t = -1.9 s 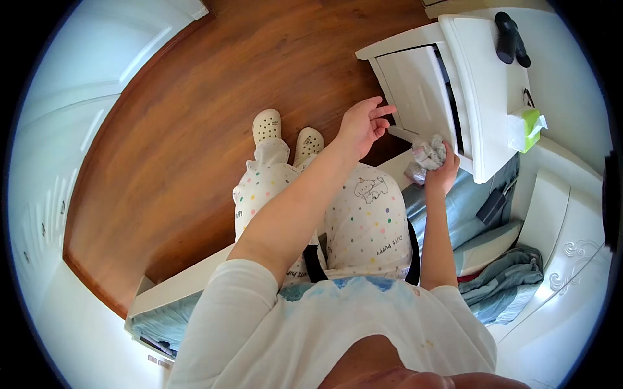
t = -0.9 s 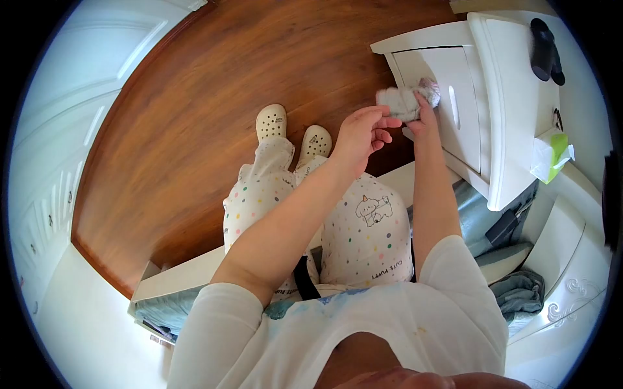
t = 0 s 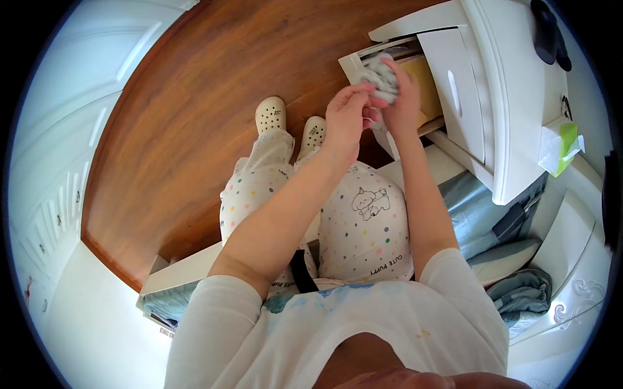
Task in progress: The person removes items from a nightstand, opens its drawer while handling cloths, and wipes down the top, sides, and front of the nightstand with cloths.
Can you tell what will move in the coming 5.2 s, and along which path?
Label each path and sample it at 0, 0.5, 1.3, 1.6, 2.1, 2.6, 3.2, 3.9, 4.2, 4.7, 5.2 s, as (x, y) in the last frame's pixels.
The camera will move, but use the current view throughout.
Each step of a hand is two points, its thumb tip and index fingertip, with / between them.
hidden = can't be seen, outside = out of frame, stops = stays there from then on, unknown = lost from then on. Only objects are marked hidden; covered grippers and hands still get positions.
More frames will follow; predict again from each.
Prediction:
white cloth with pink trim: (379, 77) (368, 92) (343, 70) (376, 142) (397, 161) (392, 157) (375, 97) (402, 125) (412, 109) (387, 46) (394, 86)
white nightstand drawer with yellow envelope: (380, 95) (376, 103) (376, 103) (376, 103) (376, 103) (376, 103) (370, 106) (416, 86) (421, 81) stops
left hand: (367, 95)/(377, 91) (351, 87)/(358, 83) (346, 84)/(354, 80) (356, 85)/(364, 85) (356, 84)/(365, 84) (351, 82)/(357, 82) (327, 74)/(335, 72) (332, 76)/(339, 74) (331, 79)/(338, 77) (332, 84)/(339, 85) (341, 91)/(348, 91)
right hand: (377, 90)/(379, 65) (378, 105)/(369, 78) (364, 80)/(351, 53) (389, 145)/(382, 120) (402, 172)/(398, 153) (393, 166)/(393, 147) (378, 107)/(379, 83) (419, 130)/(415, 110) (419, 113)/(428, 104) (408, 41)/(400, 40) (397, 73)/(398, 73)

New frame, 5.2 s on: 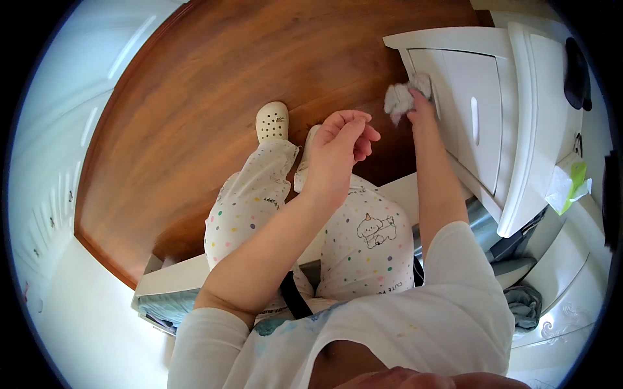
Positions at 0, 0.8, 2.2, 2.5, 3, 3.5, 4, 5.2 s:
white cloth with pink trim: (404, 97) (391, 43) (404, 82) (421, 139) (498, 214) (517, 210) (524, 169) (407, 366)
left hand: (358, 120)/(366, 119) (341, 113)/(349, 112) (335, 109)/(345, 107) (341, 106)/(350, 106) (348, 102)/(357, 102) (344, 100)/(352, 99) (342, 99)/(348, 98) (379, 358)/(404, 372)
right hand: (408, 84)/(410, 83) (404, 37)/(402, 30) (413, 83)/(410, 73) (423, 142)/(423, 140) (503, 232)/(525, 216) (526, 218)/(547, 211) (520, 179)/(552, 168) (386, 381)/(395, 359)

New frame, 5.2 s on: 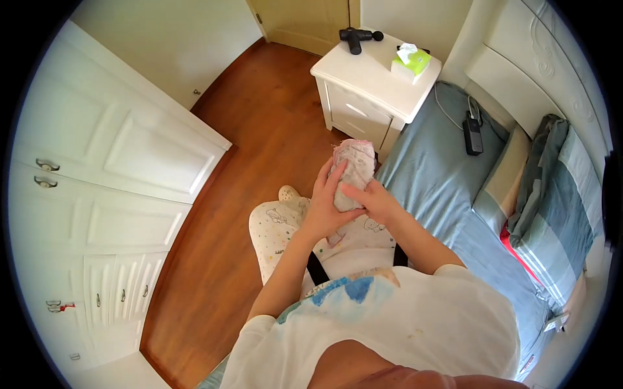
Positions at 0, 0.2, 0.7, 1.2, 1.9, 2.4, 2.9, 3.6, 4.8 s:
white cloth with pink trim: (354, 170) (334, 188) (360, 154) (393, 151) (428, 132) (412, 131) (410, 130) (403, 146) (427, 98)
white cloth with green trim: hidden hidden (368, 183) (368, 163) (368, 141) (316, 158) (314, 159) (357, 93) (381, 78)
left hand: (359, 207)/(342, 164) (342, 211)/(329, 177) (366, 172)/(357, 146) (399, 160)/(383, 140) (357, 125)/(375, 143) (311, 153)/(313, 156) (317, 161)/(314, 160) (361, 94)/(355, 92) (382, 82)/(376, 77)
right hand: (345, 185)/(339, 171) (342, 198)/(336, 201) (378, 146)/(374, 142) (403, 138)/(392, 139) (453, 121)/(441, 123) (415, 121)/(415, 124) (414, 116)/(415, 120) (407, 136)/(407, 139) (433, 75)/(434, 80)

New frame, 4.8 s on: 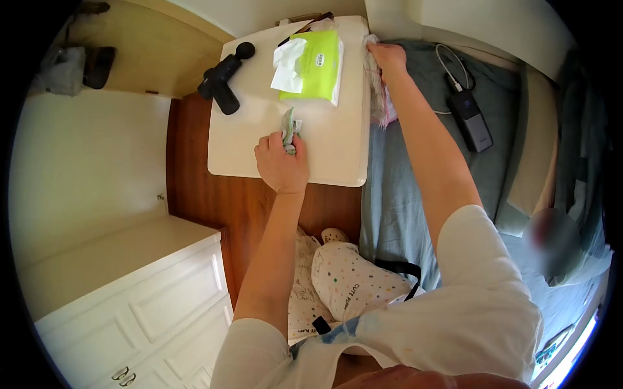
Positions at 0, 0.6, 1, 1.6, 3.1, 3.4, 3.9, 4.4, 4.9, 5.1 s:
white cloth with pink trim: (377, 86) (376, 92) (373, 84) (369, 72) (362, 169) (337, 219) (356, 206) (340, 196) (337, 190) (330, 187)
white cloth with green trim: (290, 131) (291, 131) (291, 132) (290, 133) (278, 225) (259, 250) stops
left hand: (295, 137)/(282, 135) (293, 138)/(283, 136) (294, 139)/(283, 138) (293, 141)/(282, 140) (282, 226)/(278, 227) (261, 248)/(261, 249) (251, 247)/(253, 247) stops
right hand: (365, 46)/(370, 48) (354, 35)/(361, 22) (348, 25)/(364, 17) (358, 60)/(368, 45) (361, 179)/(365, 158) (340, 221)/(338, 206) (358, 185)/(351, 171) (330, 180)/(325, 169) (325, 176)/(321, 164) (316, 173)/(312, 159)

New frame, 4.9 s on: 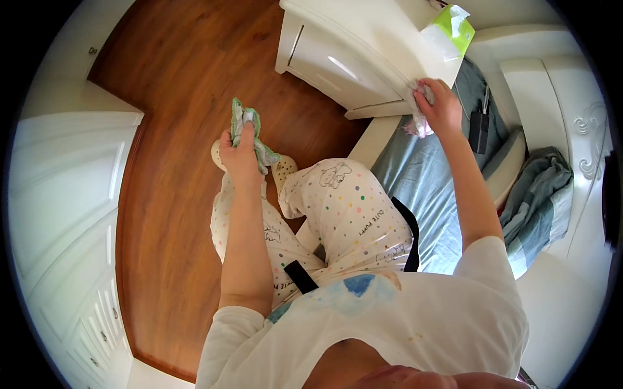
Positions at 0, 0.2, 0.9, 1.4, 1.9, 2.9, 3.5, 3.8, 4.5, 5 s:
white cloth with pink trim: (419, 111) (413, 105) (370, 72) (396, 95) (412, 102) (341, 47) (366, 61) (301, 21) (411, 104) (363, 69)
white cloth with green trim: (249, 132) (248, 133) (250, 122) (245, 125) (247, 124) (237, 128) (234, 129) (233, 128) (237, 130) (248, 126)
left hand: (248, 121)/(246, 126) (246, 122)/(243, 126) (249, 117)/(247, 120) (245, 118)/(243, 123) (246, 119)/(245, 123) (236, 124)/(236, 129) (234, 125)/(233, 130) (231, 125)/(232, 128) (235, 123)/(235, 127) (247, 117)/(245, 122)
right hand: (419, 94)/(423, 84) (412, 86)/(415, 75) (384, 59)/(386, 48) (390, 64)/(393, 52) (408, 78)/(414, 66) (331, 16)/(337, 3) (351, 28)/(359, 15) outside (408, 78)/(416, 66) (374, 49)/(379, 39)

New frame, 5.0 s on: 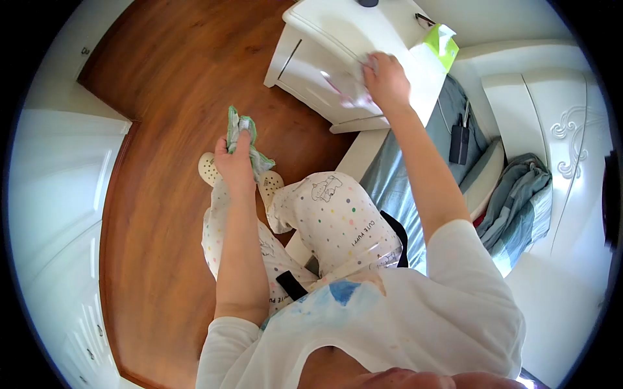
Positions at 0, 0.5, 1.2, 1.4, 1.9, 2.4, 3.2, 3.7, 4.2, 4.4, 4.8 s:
white cloth with pink trim: (356, 87) (407, 139) (401, 126) (410, 137) (347, 74) (401, 134) (294, 38) (410, 141) (312, 48) (319, 62) (409, 144)
white cloth with green trim: (245, 139) (253, 139) (256, 136) (256, 138) (255, 138) (259, 137) (247, 135) (249, 139) stops
left hand: (245, 129)/(242, 134) (252, 129)/(246, 132) (256, 127)/(252, 131) (255, 131)/(251, 129) (253, 129)/(250, 133) (259, 130)/(255, 135) (247, 131)/(246, 136) (249, 132)/(246, 137) stops
right hand: (368, 68)/(372, 58) (418, 123)/(424, 113) (408, 111)/(412, 102) (421, 127)/(427, 118) (345, 50)/(351, 41) (411, 115)/(417, 105) (297, 18)/(310, 9) (418, 121)/(427, 113) (313, 29)/(325, 22) (333, 42)/(342, 36) (422, 128)/(430, 121)

